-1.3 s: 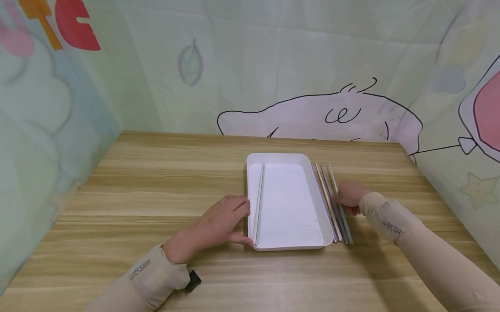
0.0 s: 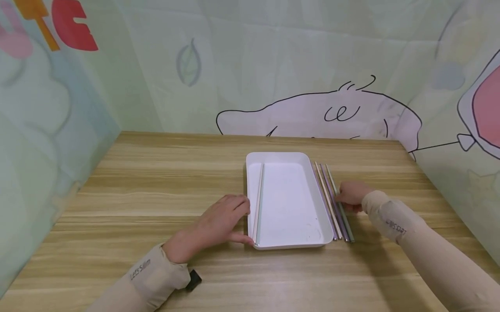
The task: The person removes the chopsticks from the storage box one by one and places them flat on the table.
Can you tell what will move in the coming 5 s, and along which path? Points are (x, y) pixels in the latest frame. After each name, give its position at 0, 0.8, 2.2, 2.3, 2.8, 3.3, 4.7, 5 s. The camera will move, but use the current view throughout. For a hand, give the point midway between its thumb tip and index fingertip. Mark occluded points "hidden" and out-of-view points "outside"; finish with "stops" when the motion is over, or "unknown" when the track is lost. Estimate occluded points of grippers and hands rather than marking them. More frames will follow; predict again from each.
right hand: (330, 202) (322, 191) (273, 200) (271, 201) (262, 204) (257, 206) stops

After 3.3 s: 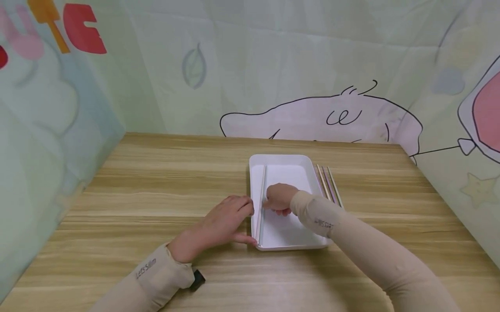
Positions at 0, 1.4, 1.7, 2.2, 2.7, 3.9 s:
pale blue-green chopstick: (263, 205) (264, 205) (265, 204) (267, 204) (273, 202) (297, 197)
right hand: (261, 207) (257, 206) (257, 205) (260, 204) (264, 203) (288, 198)

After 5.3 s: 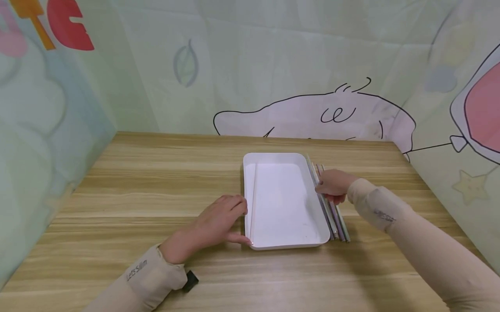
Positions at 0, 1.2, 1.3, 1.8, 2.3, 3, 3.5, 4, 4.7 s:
pale blue-green chopstick: (321, 195) (340, 199) stops
right hand: (313, 193) (333, 201) (333, 202) (334, 203) (334, 203) (328, 193) (309, 187) (284, 190) (263, 201)

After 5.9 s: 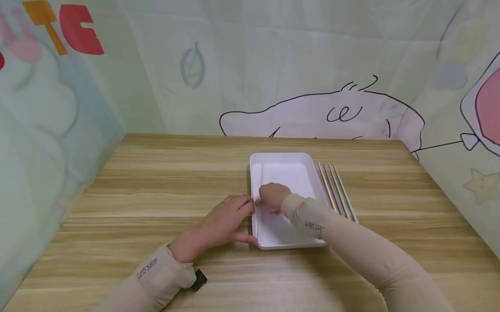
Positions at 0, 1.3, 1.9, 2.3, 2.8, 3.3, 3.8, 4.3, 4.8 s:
pale pink chopstick: (260, 203) (273, 202) (285, 198) (295, 199) (306, 198) (315, 198) (326, 193) (333, 194) (341, 197)
right hand: (253, 204) (265, 202) (277, 200) (285, 199) (298, 198) (307, 197) (317, 196) (326, 198) (333, 200)

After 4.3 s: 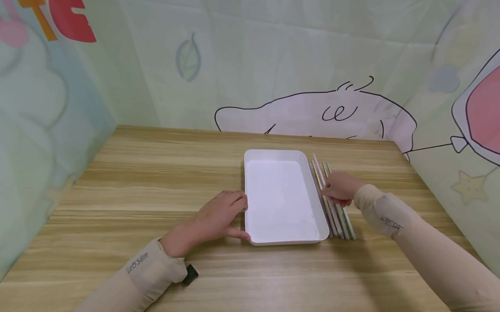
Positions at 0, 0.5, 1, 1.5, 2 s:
pale pink chopstick: (327, 192) (334, 195) (340, 196) (345, 196) hidden
right hand: (319, 196) (326, 199) (333, 200) (337, 199) unknown

